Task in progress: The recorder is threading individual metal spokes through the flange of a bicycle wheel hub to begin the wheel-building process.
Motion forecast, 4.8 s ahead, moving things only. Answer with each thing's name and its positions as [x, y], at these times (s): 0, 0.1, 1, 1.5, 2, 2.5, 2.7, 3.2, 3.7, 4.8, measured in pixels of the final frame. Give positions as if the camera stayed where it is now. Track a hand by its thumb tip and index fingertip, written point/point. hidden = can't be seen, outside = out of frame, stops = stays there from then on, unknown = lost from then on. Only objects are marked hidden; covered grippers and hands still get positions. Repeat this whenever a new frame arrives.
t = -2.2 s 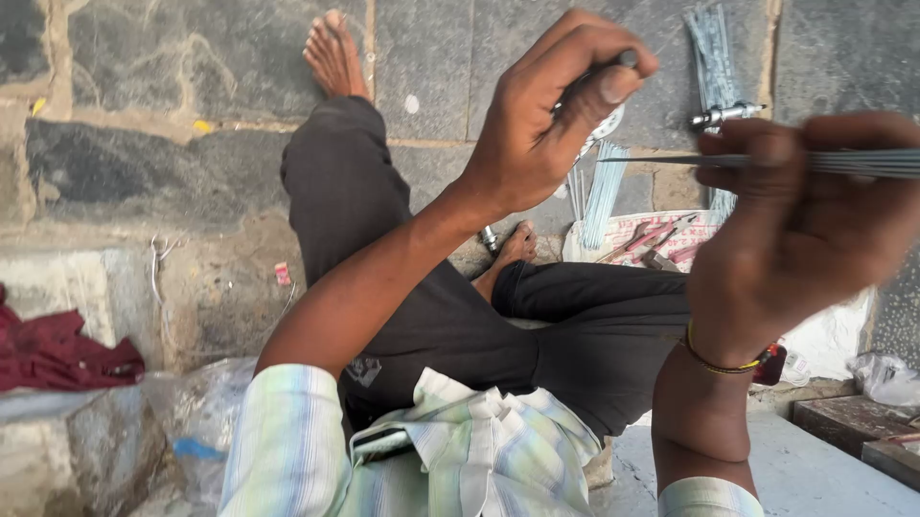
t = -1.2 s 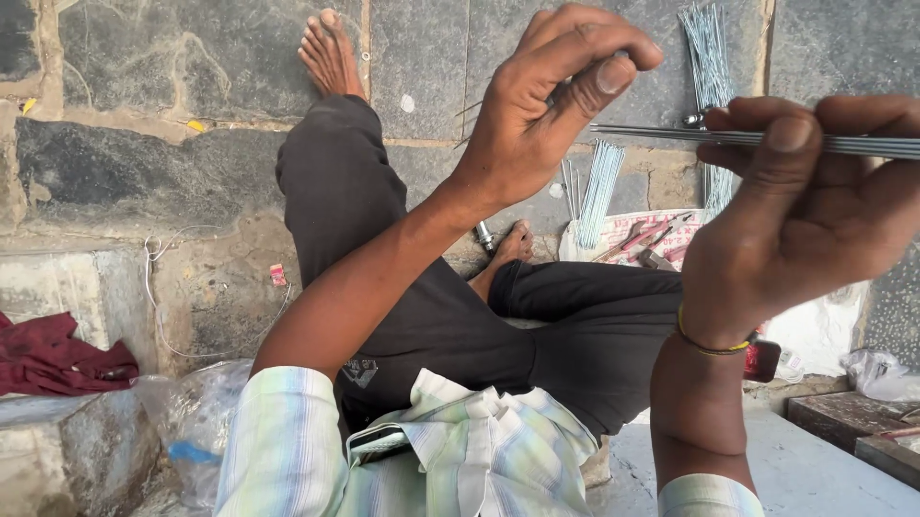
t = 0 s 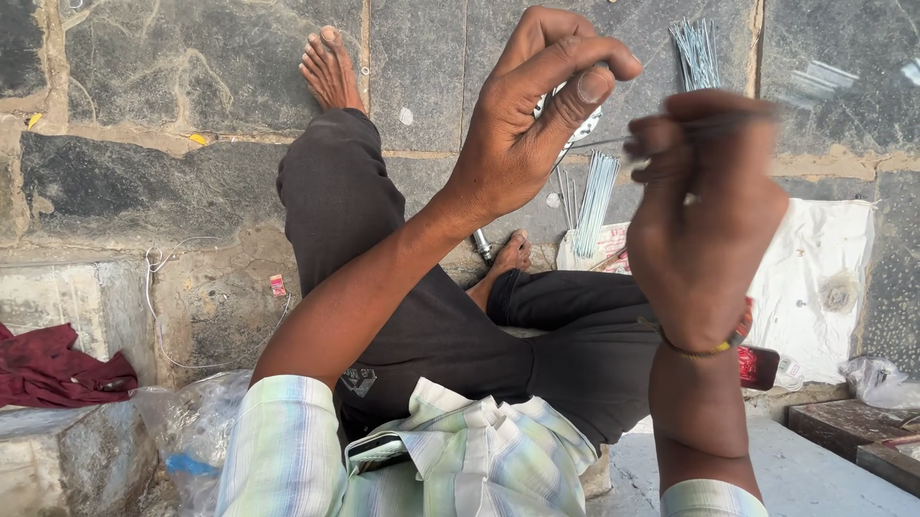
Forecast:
silver bicycle wheel hub: [575, 118] [572, 119] [564, 115] [576, 122] [577, 121] [561, 100] [564, 77] [619, 60] [609, 102] [590, 186]
bunch of metal spokes: [712, 121] [630, 116] [679, 104] [766, 144] [757, 150] hidden hidden hidden hidden [695, 90]
left hand: [598, 95]/[627, 84] [596, 90]/[627, 73] [614, 102]/[618, 82] [605, 93]/[618, 85] [597, 91]/[620, 82] [586, 76]/[592, 74] [572, 53]/[578, 59] [610, 58]/[616, 56] [609, 82]/[619, 81] [626, 146]/[614, 62]
right hand: [702, 109]/[726, 108] [631, 162]/[636, 157] [683, 115]/[685, 121] [787, 136]/[815, 104] [765, 140]/[780, 125] [649, 110]/[651, 118] [585, 189]/[595, 191] [593, 118]/[621, 72] [588, 146]/[624, 101] [679, 128]/[714, 110]

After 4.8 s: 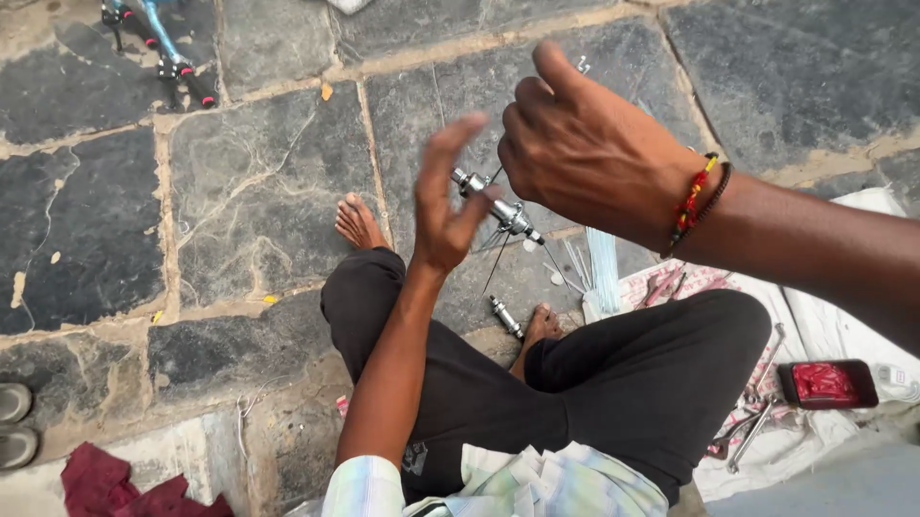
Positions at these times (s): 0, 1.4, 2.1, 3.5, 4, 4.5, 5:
silver bicycle wheel hub: [499, 207] [508, 200] [528, 175] [460, 117] [450, 111] [474, 129] [504, 194]
bunch of metal spokes: [539, 122] [421, 148] [478, 109] [387, 104] [372, 107] [415, 98] [427, 131]
bunch of metal spokes: [572, 264] [572, 264] [572, 264] [559, 221] [577, 212] [608, 171] [667, 236]
left hand: [506, 172]/[482, 124] [425, 122]/[489, 151] [477, 90]/[496, 118] [407, 88]/[429, 124] [396, 97]/[416, 121] [434, 97]/[460, 126] [430, 116]/[456, 167]
right hand: [543, 149]/[558, 130] [564, 145]/[539, 137] [528, 213]/[541, 203] [566, 243]/[570, 232] [576, 231]/[583, 222] [605, 151]/[604, 158] [680, 228]/[667, 211]

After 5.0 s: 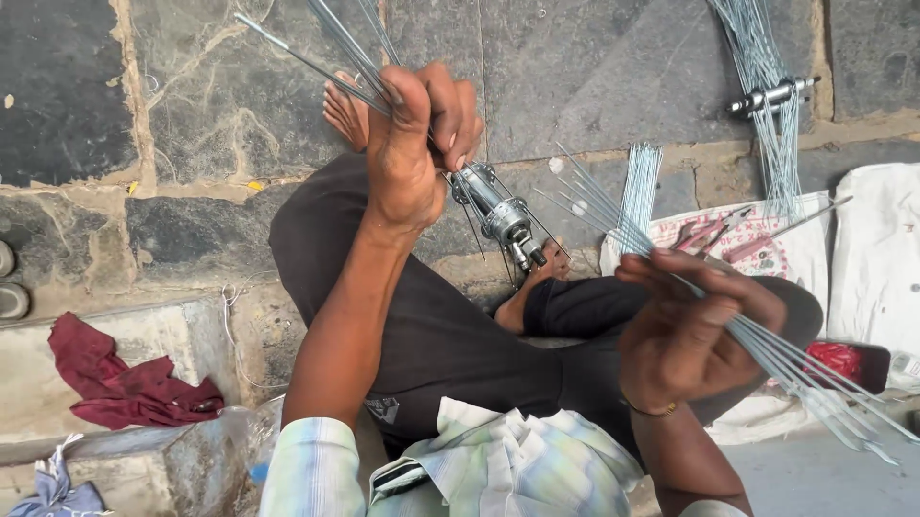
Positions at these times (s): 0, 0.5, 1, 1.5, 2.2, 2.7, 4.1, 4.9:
silver bicycle wheel hub: [494, 208] [512, 228] [514, 228] [520, 228] [513, 229] [509, 230] [490, 212] [491, 199]
bunch of metal spokes: [391, 101] [402, 99] [409, 98] [409, 99] [390, 89] [385, 90] [357, 90] [363, 93]
bunch of metal spokes: [712, 302] [637, 293] [587, 263] [631, 306] [645, 331] [687, 353] [639, 287] [660, 207]
left hand: [389, 86]/[437, 151] [391, 80]/[437, 147] [383, 65]/[431, 144] [388, 64]/[434, 144] [364, 62]/[413, 144] [354, 56]/[408, 137] [322, 39]/[379, 111] [326, 38]/[381, 100]
right hand: [733, 305]/[723, 269] [625, 282]/[625, 256] [578, 254]/[581, 215] [614, 277]/[611, 255] [648, 301]/[636, 277] [702, 353]/[690, 318] [619, 265]/[613, 239] [609, 203]/[599, 190]

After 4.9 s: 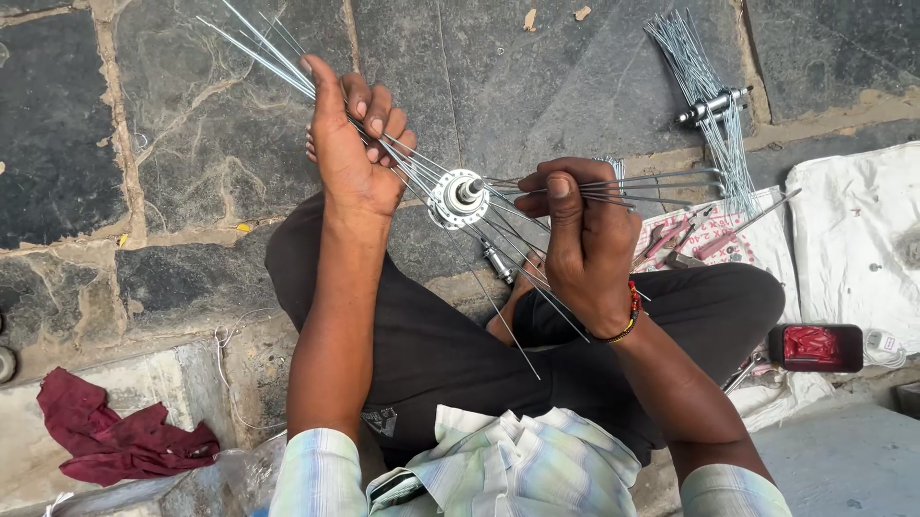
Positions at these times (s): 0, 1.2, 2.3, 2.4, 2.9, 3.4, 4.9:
silver bicycle wheel hub: [459, 198] [467, 200] [476, 174] [476, 177] [479, 176] [479, 172] [479, 118]
bunch of metal spokes: [338, 108] [353, 110] [357, 103] [355, 106] [357, 108] [358, 104] [370, 113]
bunch of metal spokes: [604, 190] [619, 188] [628, 305] [626, 304] [609, 271] [529, 220] hidden
left hand: [304, 61]/[355, 113] [307, 62]/[360, 117] [315, 59]/[365, 103] [310, 62]/[362, 105] [311, 68]/[372, 108] [313, 64]/[372, 107] [376, 100]/[417, 138]
right hand: [556, 177]/[548, 171] [582, 178]/[581, 165] [595, 282]/[607, 247] [596, 279]/[606, 244] [560, 240]/[568, 212] [525, 228]/[539, 169] [623, 202]/[631, 201]

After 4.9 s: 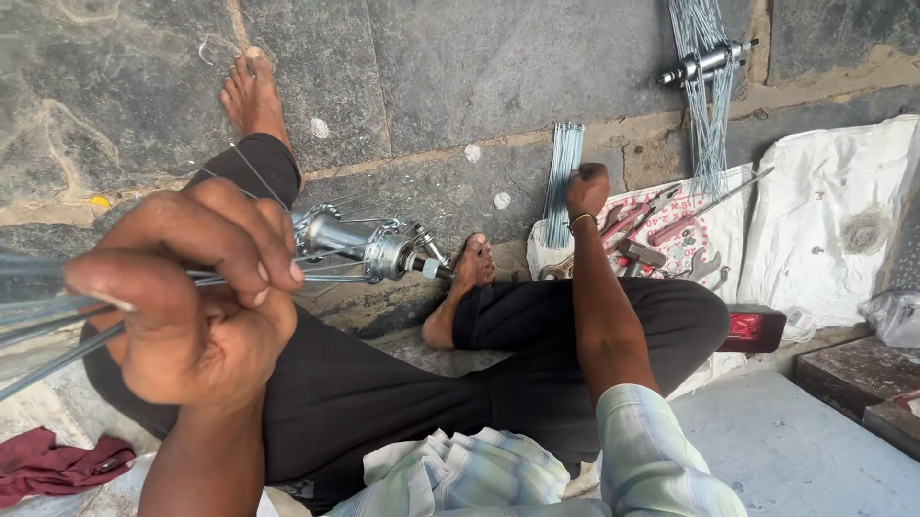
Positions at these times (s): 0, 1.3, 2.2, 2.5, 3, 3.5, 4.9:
silver bicycle wheel hub: [359, 244] [315, 365] [331, 367] [341, 368] [338, 403] [326, 417] [379, 278]
bunch of metal spokes: [129, 287] [70, 290] [69, 291] [82, 286] [97, 304] [96, 311] [111, 221]
bunch of metal spokes: [578, 180] [493, 477] [498, 465] [431, 376] outside [508, 434] hidden
left hand: [124, 290]/[252, 274] outside/[176, 294] outside/[193, 298] outside/[186, 289] outside/[196, 312] [12, 306]/[216, 321] [55, 207]/[236, 264]
right hand: [577, 168]/[586, 166] [474, 452]/[513, 462] [461, 430]/[500, 440] [407, 377]/[411, 368] [442, 454]/[467, 468] [418, 393]/[450, 384] [567, 167]/[571, 164]

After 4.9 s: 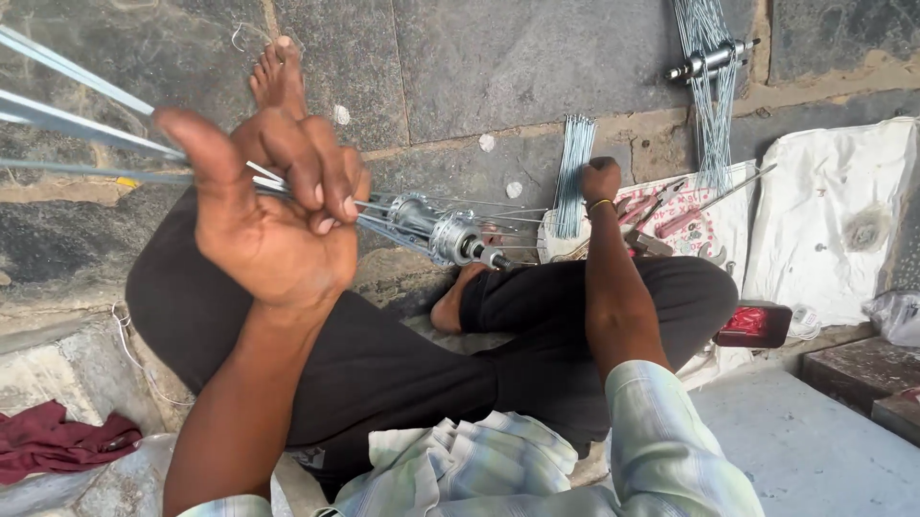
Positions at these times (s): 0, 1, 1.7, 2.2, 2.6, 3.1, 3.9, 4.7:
silver bicycle wheel hub: [437, 230] [477, 333] [457, 349] [444, 293] [443, 298] [450, 298] [433, 261] [417, 249]
bunch of metal spokes: [201, 165] [282, 198] [278, 212] [272, 165] [286, 173] [272, 173] [267, 139] [229, 140]
bunch of metal spokes: [589, 175] [737, 486] [612, 497] [700, 445] [701, 473] [474, 264] [714, 214] [763, 212]
left hand: [159, 145]/[304, 217] [213, 153]/[334, 256] [213, 154]/[323, 262] [213, 89]/[302, 195] [218, 87]/[305, 197] [197, 98]/[301, 203] [193, 59]/[286, 160] [149, 73]/[259, 162]
right hand: [587, 165]/[591, 162] [699, 441]/[715, 429] [559, 427]/[565, 427] [662, 413]/[670, 394] [652, 425]/[657, 413] [500, 301]/[513, 296] [672, 228]/[677, 227] [727, 194]/[720, 185]

